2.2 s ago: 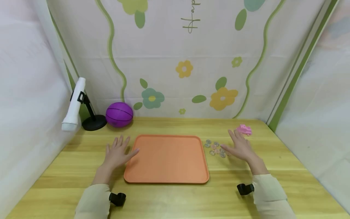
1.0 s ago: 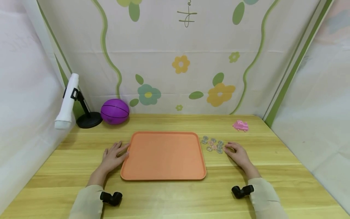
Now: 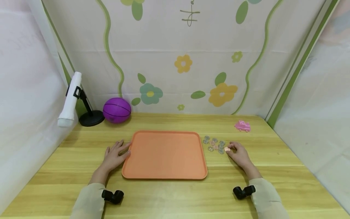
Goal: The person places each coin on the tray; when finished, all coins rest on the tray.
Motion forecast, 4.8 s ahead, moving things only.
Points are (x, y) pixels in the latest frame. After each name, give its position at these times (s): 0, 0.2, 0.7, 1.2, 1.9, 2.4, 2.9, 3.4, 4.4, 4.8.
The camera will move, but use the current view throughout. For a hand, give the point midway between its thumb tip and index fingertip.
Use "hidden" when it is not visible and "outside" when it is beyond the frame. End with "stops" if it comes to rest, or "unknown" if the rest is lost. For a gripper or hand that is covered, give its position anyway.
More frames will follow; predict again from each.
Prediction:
copper coin: (227, 149) (227, 149) (227, 149) (223, 144) (192, 134) (165, 132) (148, 133) (140, 141) stops
right hand: (229, 150) (229, 150) (228, 150) (224, 144) (192, 133) (164, 131) (145, 132) (138, 138) (141, 137) (155, 128)

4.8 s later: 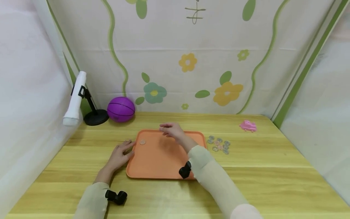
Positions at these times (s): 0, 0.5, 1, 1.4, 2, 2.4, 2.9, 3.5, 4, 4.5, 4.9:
silver coin: (227, 143) (227, 143) (227, 143) (227, 143) (227, 143) (227, 143) (227, 143) (228, 143) (229, 142) (230, 140) (223, 132)
right hand: (159, 128) (189, 122) (216, 125) (232, 132) (232, 140) (230, 142) (229, 143) (229, 144) (230, 144) (231, 141) (224, 132)

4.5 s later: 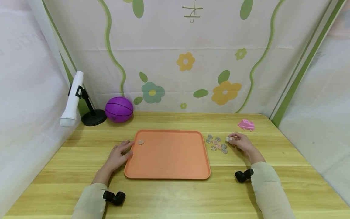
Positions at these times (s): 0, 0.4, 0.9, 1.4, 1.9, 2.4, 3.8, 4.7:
silver coin: (229, 139) (221, 131) (203, 123) (180, 124) (157, 134) (151, 140) stops
right hand: (230, 140) (222, 132) (203, 123) (179, 123) (156, 132) (149, 140) (158, 131) (201, 122)

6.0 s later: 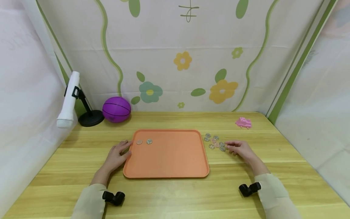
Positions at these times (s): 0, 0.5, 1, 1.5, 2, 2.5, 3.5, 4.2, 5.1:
silver coin: (223, 149) (223, 149) (222, 149) (222, 149) (222, 150) (224, 151) (206, 138) (171, 133) (162, 141)
right hand: (227, 146) (224, 149) (223, 149) (222, 150) (223, 151) (224, 152) (205, 138) (170, 132) (160, 141)

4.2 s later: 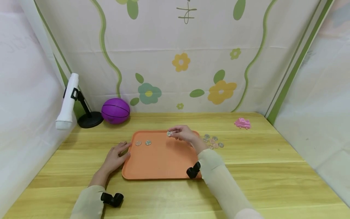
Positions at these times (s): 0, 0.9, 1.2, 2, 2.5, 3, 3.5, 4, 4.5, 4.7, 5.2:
silver coin: (170, 134) (161, 142) stops
right hand: (169, 133) (159, 142) (158, 142) (188, 128) (210, 130) (223, 137) (223, 143) stops

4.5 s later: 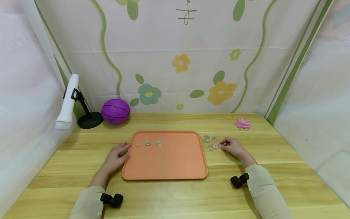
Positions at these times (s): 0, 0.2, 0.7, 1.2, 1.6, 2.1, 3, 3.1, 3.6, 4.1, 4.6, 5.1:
silver coin: (220, 146) (221, 146) (222, 144) (220, 140) (200, 132) (179, 134) (174, 143) stops
right hand: (222, 146) (222, 147) (222, 145) (219, 140) (201, 132) (179, 134) (172, 143) (172, 144) (179, 138) (200, 132) (216, 134) (218, 138)

